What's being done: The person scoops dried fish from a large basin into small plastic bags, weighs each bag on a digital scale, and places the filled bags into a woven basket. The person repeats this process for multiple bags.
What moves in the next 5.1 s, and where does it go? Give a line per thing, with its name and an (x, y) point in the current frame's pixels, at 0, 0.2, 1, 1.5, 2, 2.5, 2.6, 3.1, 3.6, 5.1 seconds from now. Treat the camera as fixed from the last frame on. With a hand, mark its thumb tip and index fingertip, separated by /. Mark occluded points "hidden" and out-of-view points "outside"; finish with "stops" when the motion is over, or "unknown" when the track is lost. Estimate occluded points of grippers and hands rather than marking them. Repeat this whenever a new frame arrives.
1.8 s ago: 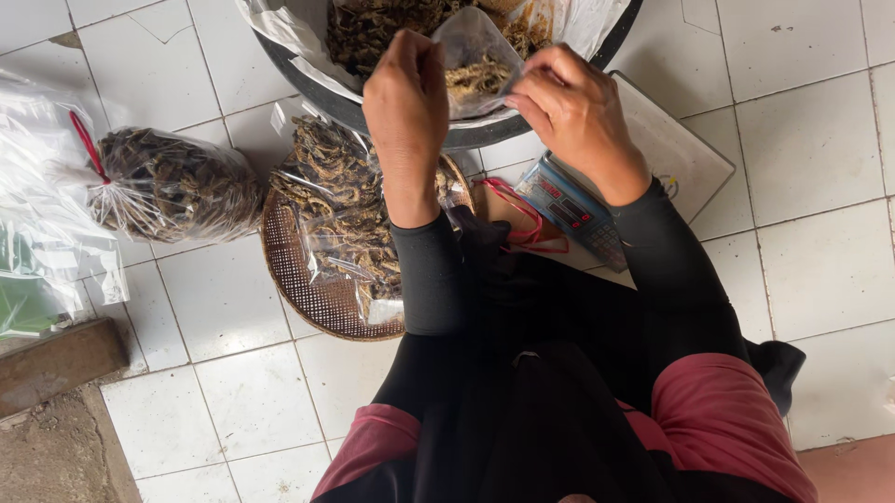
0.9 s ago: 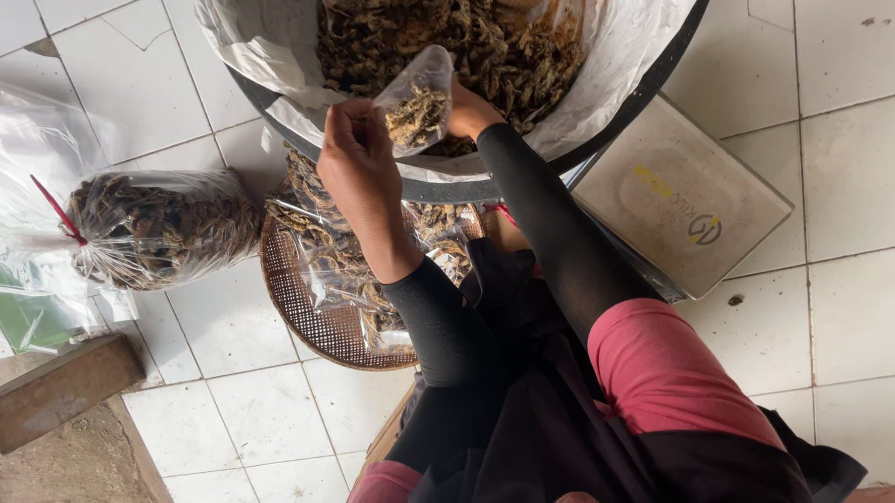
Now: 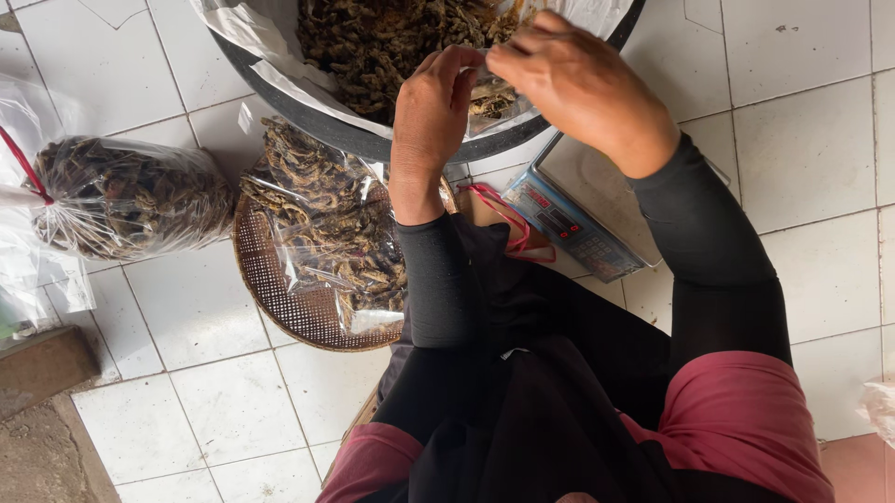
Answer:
small clear plastic bag of dried fish: (489, 92) (482, 96) (404, 78) (383, 81) (391, 79) (442, 91) (446, 106) (452, 119) (451, 102) (454, 111)
handful of dried fish: hidden hidden hidden hidden hidden (526, 19) (485, 57) (471, 108) (447, 93) hidden
left hand: (473, 70)/(476, 57) (471, 72)/(475, 61) (362, 71)/(362, 53) (343, 79)/(340, 60) (368, 101)/(360, 69) (415, 88)/(411, 62) (414, 91)/(416, 64) (422, 95)/(425, 68) (428, 98)/(433, 57) (432, 79)/(422, 65)
right hand: (513, 76)/(517, 72) (489, 92)/(499, 78) (447, 81)/(449, 46) (415, 125)/(417, 111) (455, 118)/(438, 86) (508, 50)/(527, 20) (481, 82)/(500, 44) (478, 122)/(463, 98) (464, 97)/(453, 65) (463, 117)/(455, 88)

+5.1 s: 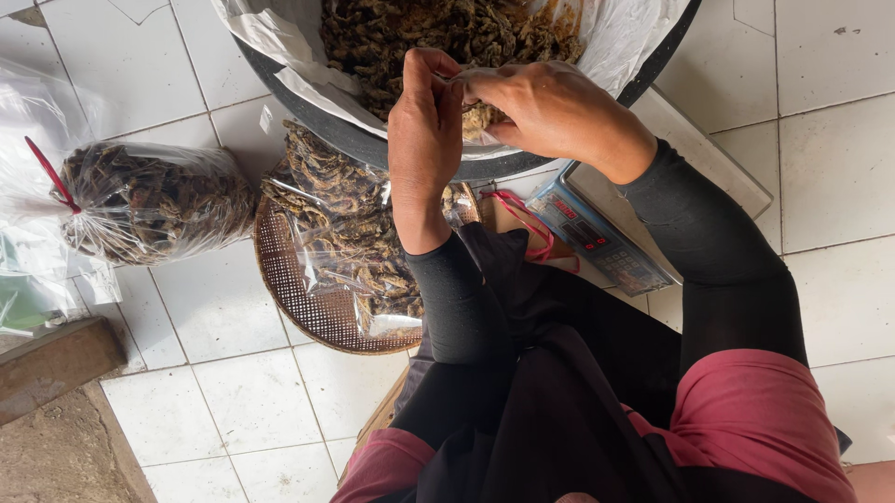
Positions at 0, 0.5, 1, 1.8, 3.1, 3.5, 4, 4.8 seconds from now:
small clear plastic bag of dried fish: (478, 115) (478, 100) (432, 110) (409, 120) (657, 204) (720, 245) (667, 214) (667, 214)
left hand: (457, 81)/(447, 67) (456, 84)/(448, 77) (383, 108)/(396, 95) (368, 115)/(368, 94) (665, 163)/(688, 153) (735, 203)/(745, 200) (620, 218)/(629, 207) (558, 300)/(540, 281)
right hand: (487, 120)/(480, 90) (491, 121)/(481, 120) (490, 37)/(493, 33) (477, 93)/(459, 74) (705, 219)/(751, 197) (766, 252)/(774, 253) (657, 255)/(668, 250) (602, 297)/(606, 287)

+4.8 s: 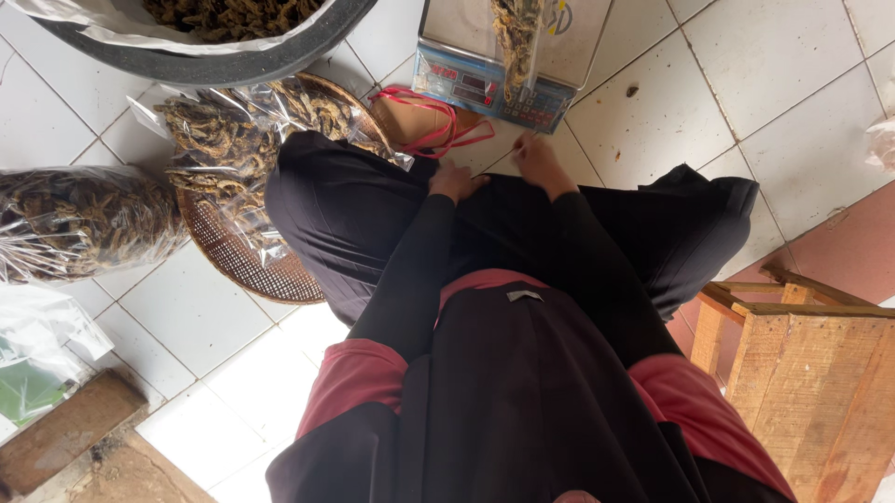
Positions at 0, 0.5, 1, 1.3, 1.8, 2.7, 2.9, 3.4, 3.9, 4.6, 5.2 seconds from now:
large black lined basin of dried fish: (203, 17) (203, 17) (203, 17) (203, 17) (203, 17) (203, 17) (203, 17) (203, 17) (203, 17) outside outside
digital scale: (510, 42) (510, 42) (510, 42) (510, 42) (510, 42) (510, 42) (513, 31) (502, 54) (476, 91) stops
tan flip-flop with red straps: (422, 120) (426, 126) (495, 156) (494, 159) (497, 165) (489, 171) (489, 171) hidden hidden hidden hidden
left hand: (488, 181)/(467, 175) (476, 176)/(474, 149) (500, 170)/(499, 146) (484, 165)/(455, 136) (482, 170)/(452, 144) (412, 45)/(399, 40) (426, 33)/(417, 31) (424, 89)/(413, 87) (309, 96)/(292, 99) (210, 75)/(204, 115) (108, 104)/(129, 117)
right hand: (514, 152)/(513, 141) (520, 225)/(521, 202) (507, 217)/(506, 190) (512, 215)/(511, 189) (514, 213)/(515, 186) (606, 90)/(616, 67) (588, 38)/(604, 40) (589, 54)/(586, 67) outside outside (305, 1)/outside

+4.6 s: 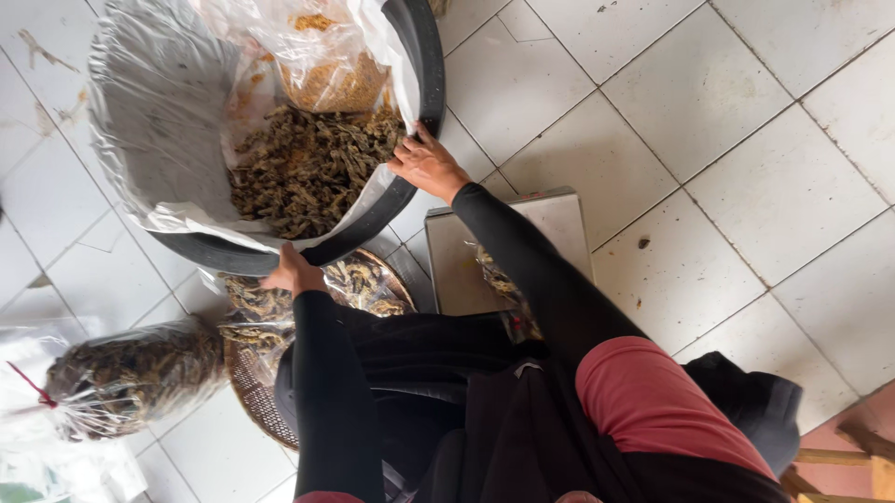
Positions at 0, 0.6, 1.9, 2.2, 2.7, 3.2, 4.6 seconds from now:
large black lined basin of dried fish: (268, 119) (252, 192) (579, 187) (672, 199) (769, 244) (802, 301) (847, 300)
digital scale: (506, 265) (506, 265) (506, 265) (506, 265) (506, 265) (506, 265) (539, 234)
left hand: (286, 244)/(272, 273) (198, 282)/(211, 288) (436, 96)/(423, 107) (557, 103)/(531, 116) (659, 220)/(619, 220) (611, 307)/(610, 281) (486, 283)/(466, 256)
right hand: (404, 164)/(400, 165) (372, 226)/(364, 217) (697, 222)/(694, 185) (830, 233)/(838, 216) (812, 332)/(809, 335) (723, 370)/(726, 372) (585, 310)/(609, 295)

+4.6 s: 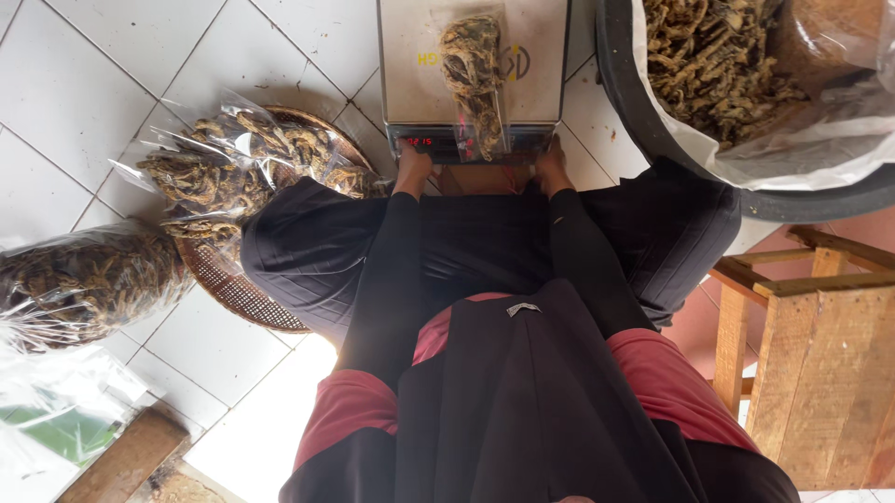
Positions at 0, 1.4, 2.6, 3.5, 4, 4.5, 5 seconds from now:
small clear plastic bag of dried fish: (474, 77) (473, 66) (517, 10) outside outside outside (628, 2)
digital scale: (473, 77) (457, 50) stops
handful of dried fish: hidden hidden hidden (702, 2) (808, 82) (741, 10) hidden
left hand: (431, 149)/(402, 125) (421, 31)/(418, 44) outside outside outside outside outside
right hand: (536, 146)/(558, 124) (523, 23)/(534, 25) unknown

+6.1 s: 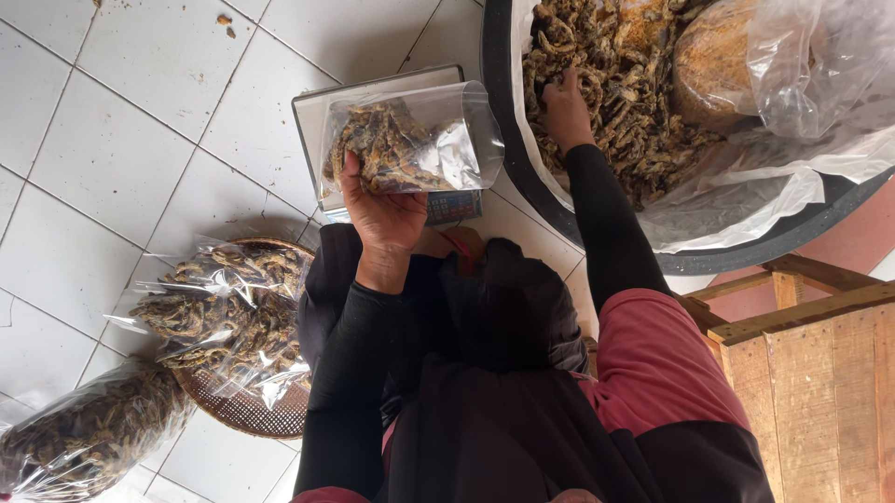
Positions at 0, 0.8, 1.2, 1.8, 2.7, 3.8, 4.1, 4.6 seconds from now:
small clear plastic bag of dried fish: (406, 140) (476, 165) (464, 178) (471, 187) (418, 154) (441, 162) (470, 171) (464, 193)
handful of dried fish: hidden (591, 209) (539, 188) hidden hidden hidden hidden hidden
handful of dried fish: hidden hidden hidden hidden hidden (646, 173) (572, 193) (531, 235)
left hand: (348, 158)/(384, 141) (420, 174)/(461, 151) (421, 176)/(459, 158) (415, 181)/(459, 159) (360, 170)/(396, 150) (382, 176)/(423, 159) (411, 181)/(456, 166) (415, 183)/(460, 167)
right hand: (547, 115)/(549, 99) (604, 223)/(609, 199) (531, 190)/(541, 180) (519, 211)/(542, 193) (582, 108)/(589, 100) (630, 176)/(667, 178) (580, 218)/(609, 211) (542, 251)/(550, 237)

